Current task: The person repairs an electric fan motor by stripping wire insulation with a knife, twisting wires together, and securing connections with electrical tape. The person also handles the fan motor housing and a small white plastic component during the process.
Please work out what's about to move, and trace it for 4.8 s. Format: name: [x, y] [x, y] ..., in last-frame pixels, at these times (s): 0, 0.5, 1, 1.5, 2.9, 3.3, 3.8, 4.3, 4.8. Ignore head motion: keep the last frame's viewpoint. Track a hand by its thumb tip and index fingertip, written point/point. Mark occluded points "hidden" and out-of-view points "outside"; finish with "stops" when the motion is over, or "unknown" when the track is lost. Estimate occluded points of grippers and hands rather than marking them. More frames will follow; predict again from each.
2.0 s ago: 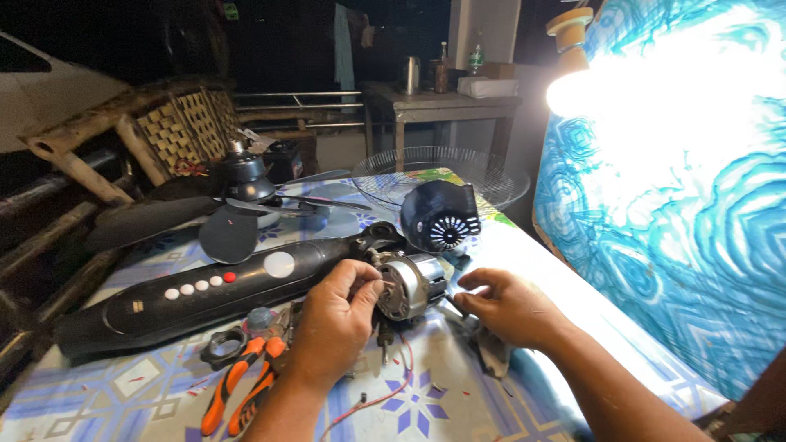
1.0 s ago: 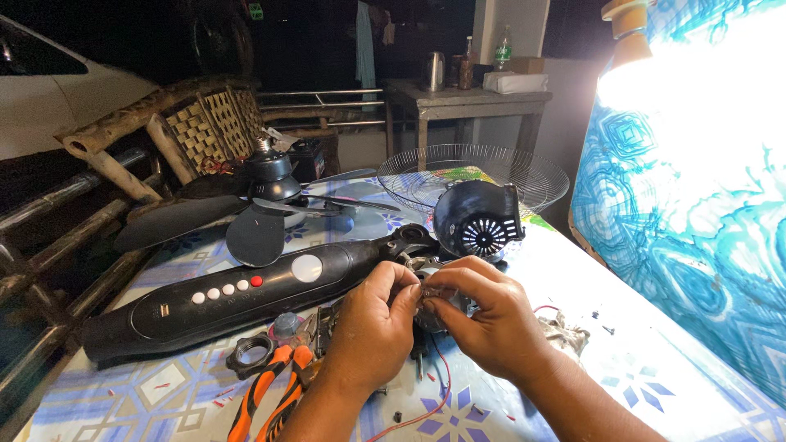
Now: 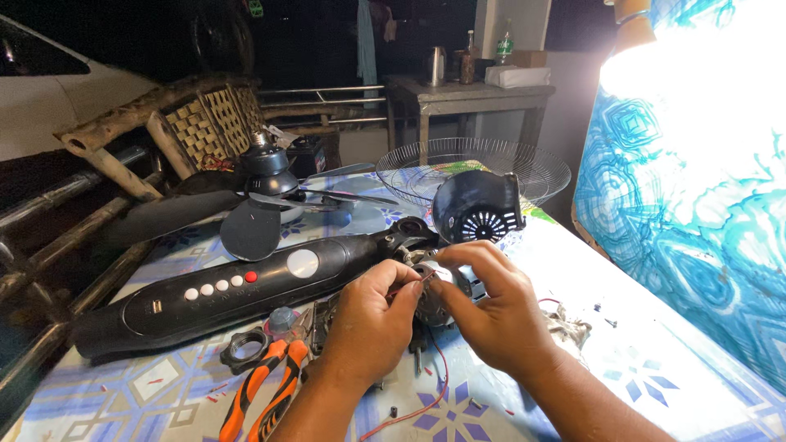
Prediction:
orange-handled knife: hidden hidden [315, 360] [317, 348] [314, 335] [318, 330] [322, 303] [328, 294] [316, 292]
red and white wire pair: [425, 279] [429, 277] [429, 276] [431, 278] [428, 271] [435, 274] [435, 268] [437, 278] [440, 255]
left hand: [419, 285]/[418, 285] [423, 286]/[416, 285] [421, 284]/[415, 285] [421, 285]/[417, 286] [419, 281]/[414, 278] [431, 283]/[424, 283] [421, 276]/[421, 272] [432, 288]/[431, 280] [406, 278]/[404, 273]
right hand: [442, 284]/[444, 262] [444, 264]/[449, 270] [445, 278]/[448, 267] [443, 283]/[446, 273] [444, 270]/[446, 262] [452, 265]/[451, 270] [464, 265]/[461, 269] [458, 269]/[458, 274] [482, 245]/[474, 251]

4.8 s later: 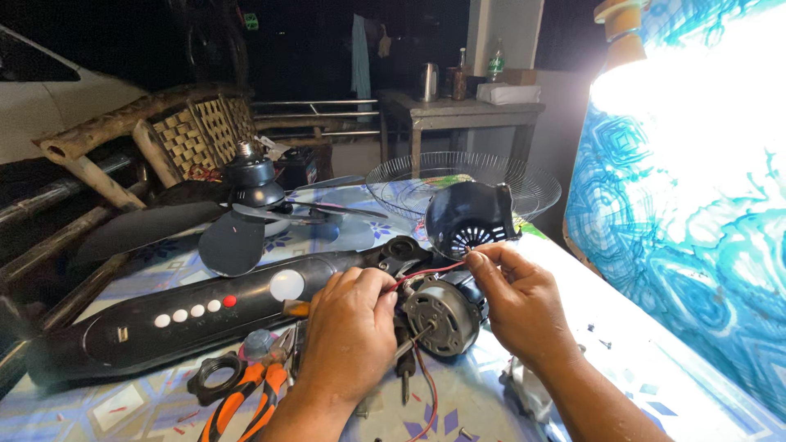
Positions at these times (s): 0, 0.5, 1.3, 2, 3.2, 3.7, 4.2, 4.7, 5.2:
orange-handled knife: [298, 308] [302, 306] [306, 302] [316, 325] [330, 304] stops
red and white wire pair: [430, 270] [434, 258] [435, 273] [465, 281] [444, 250] [444, 237] [448, 241] stops
left hand: [394, 294]/[392, 288] [398, 285]/[393, 277] [412, 307]/[400, 274] [456, 317]/[452, 307] [490, 253]/[484, 256] [475, 244]/[474, 246] [483, 259]/[483, 257] [479, 263]/[481, 261] [482, 267]/[480, 266]
right hand: [473, 260]/[465, 265] [482, 254]/[474, 259] [491, 264]/[486, 274] [495, 276]/[486, 285] [500, 260]/[490, 275] [492, 280]/[483, 281] [495, 299]/[482, 287] stops

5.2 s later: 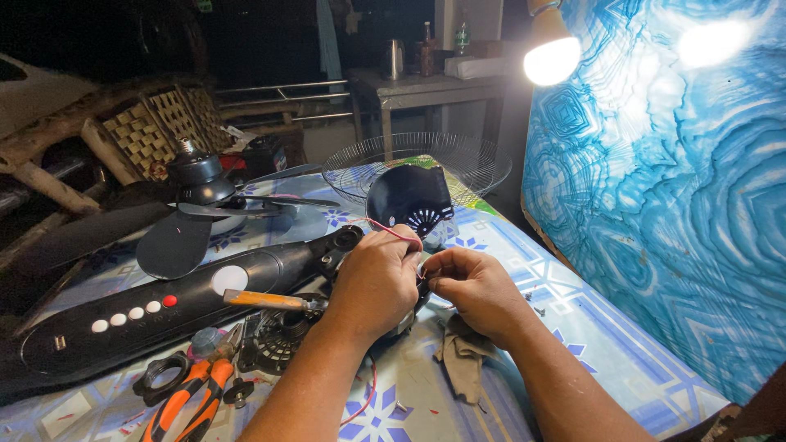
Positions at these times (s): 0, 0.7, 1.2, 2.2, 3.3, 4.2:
silver metal fan motor: [410, 309] [410, 309] [398, 295] [388, 302] stops
black vented motor housing: [409, 200] [409, 200] [409, 200] [409, 200] [438, 191] [423, 212]
red and white wire pair: [389, 230] [363, 225] [341, 246] [339, 236] [347, 249] [357, 263]
left hand: [415, 253]/[414, 252] [389, 233]/[390, 231] [359, 241]/[360, 245] [365, 232]/[365, 234] [371, 236]/[371, 235] [378, 248]/[374, 256]
right hand: [432, 284]/[423, 274] [447, 272]/[438, 265] [436, 275]/[430, 255] [436, 279]/[417, 261] [476, 223]/[452, 225] [437, 240]/[460, 252]

